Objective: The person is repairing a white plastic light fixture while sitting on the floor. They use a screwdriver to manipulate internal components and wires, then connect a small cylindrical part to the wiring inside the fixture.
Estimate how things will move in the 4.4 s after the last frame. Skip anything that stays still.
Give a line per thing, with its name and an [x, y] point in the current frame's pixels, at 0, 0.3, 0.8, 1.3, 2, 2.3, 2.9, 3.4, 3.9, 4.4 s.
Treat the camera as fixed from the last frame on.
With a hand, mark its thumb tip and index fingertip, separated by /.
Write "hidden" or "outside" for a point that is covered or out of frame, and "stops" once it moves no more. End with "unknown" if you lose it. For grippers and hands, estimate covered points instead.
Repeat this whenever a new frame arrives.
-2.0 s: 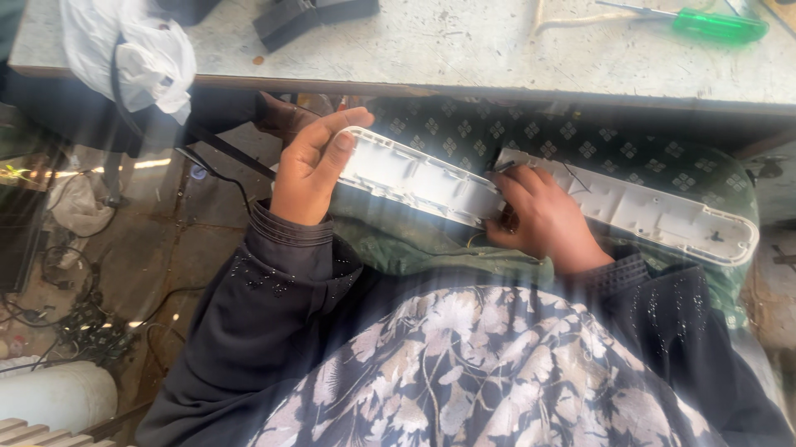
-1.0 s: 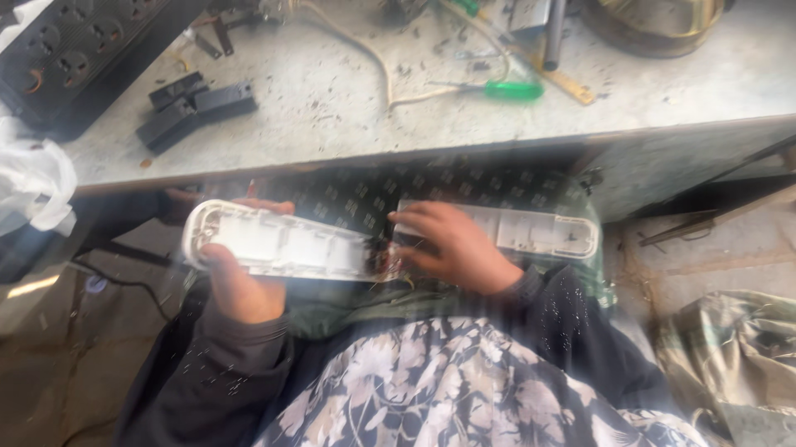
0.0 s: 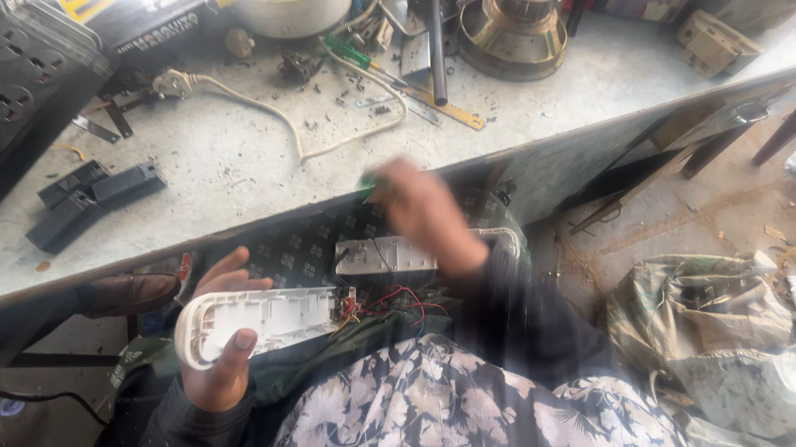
white plastic light fixture body: [267, 319] [284, 316] [274, 308] [262, 309] [275, 306] [276, 307] [281, 309] [296, 312] [302, 303] [307, 304]
green-handled screwdriver: [366, 185] [324, 264] [341, 255] [328, 299] [331, 301] [338, 300] [341, 299] [350, 295] [354, 281] [357, 281]
left hand: [253, 325]/[240, 274] [269, 316]/[256, 256] [239, 323]/[241, 249] [167, 342]/[240, 263] [214, 341]/[260, 263] [227, 343]/[263, 264] [236, 344]/[266, 266] [280, 355]/[292, 277] [267, 339]/[283, 273] [279, 335]/[294, 271]
right hand: [382, 198]/[366, 182] [340, 272]/[320, 253] [360, 264]/[342, 246] [343, 311]/[330, 292] [351, 313]/[329, 289] [357, 313]/[333, 289] [364, 312]/[335, 289] [384, 311]/[353, 289] [376, 302]/[350, 272] [384, 302]/[362, 271]

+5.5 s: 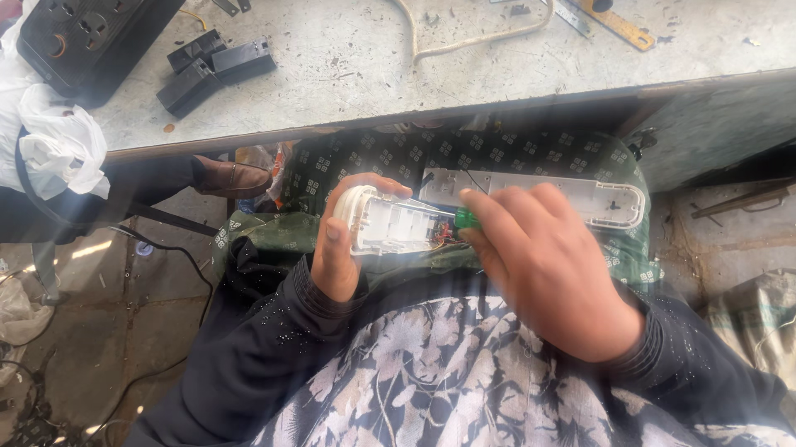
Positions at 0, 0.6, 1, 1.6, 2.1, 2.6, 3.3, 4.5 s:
green-handled screwdriver: [456, 216] [450, 211] [451, 211] [455, 215] [451, 217] [451, 214] [439, 254] [431, 246]
left hand: [330, 221]/[386, 183] [331, 217]/[386, 181] [331, 214]/[385, 180] [334, 211]/[387, 179] [334, 213]/[386, 179] [338, 216]/[389, 181] [318, 200]/[373, 177] [322, 197]/[367, 176]
right hand: [474, 236]/[466, 196] [485, 238]/[458, 196] [480, 234]/[460, 195] [471, 235]/[460, 196] [487, 240]/[456, 208] [488, 240]/[455, 208] [459, 280]/[445, 244] [458, 269]/[423, 239]

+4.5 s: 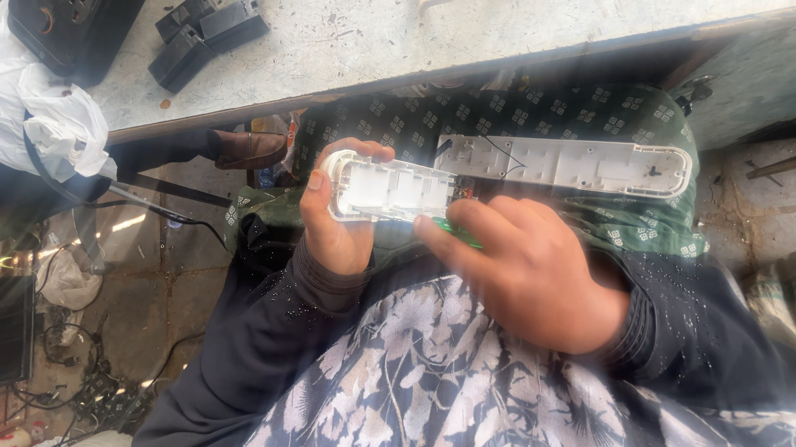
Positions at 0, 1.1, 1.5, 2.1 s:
white plastic light fixture body: [391, 191] [399, 194] [403, 198] [405, 200]
green-handled screwdriver: [433, 223] [450, 231] [444, 239] [436, 238]
left hand: [313, 174]/[364, 148] [336, 179]/[379, 151] [330, 185]/[382, 163] [326, 190]/[380, 171]
right hand: [464, 248]/[423, 217] [461, 254]/[457, 215] [473, 263]/[439, 223] [472, 270]/[449, 216]

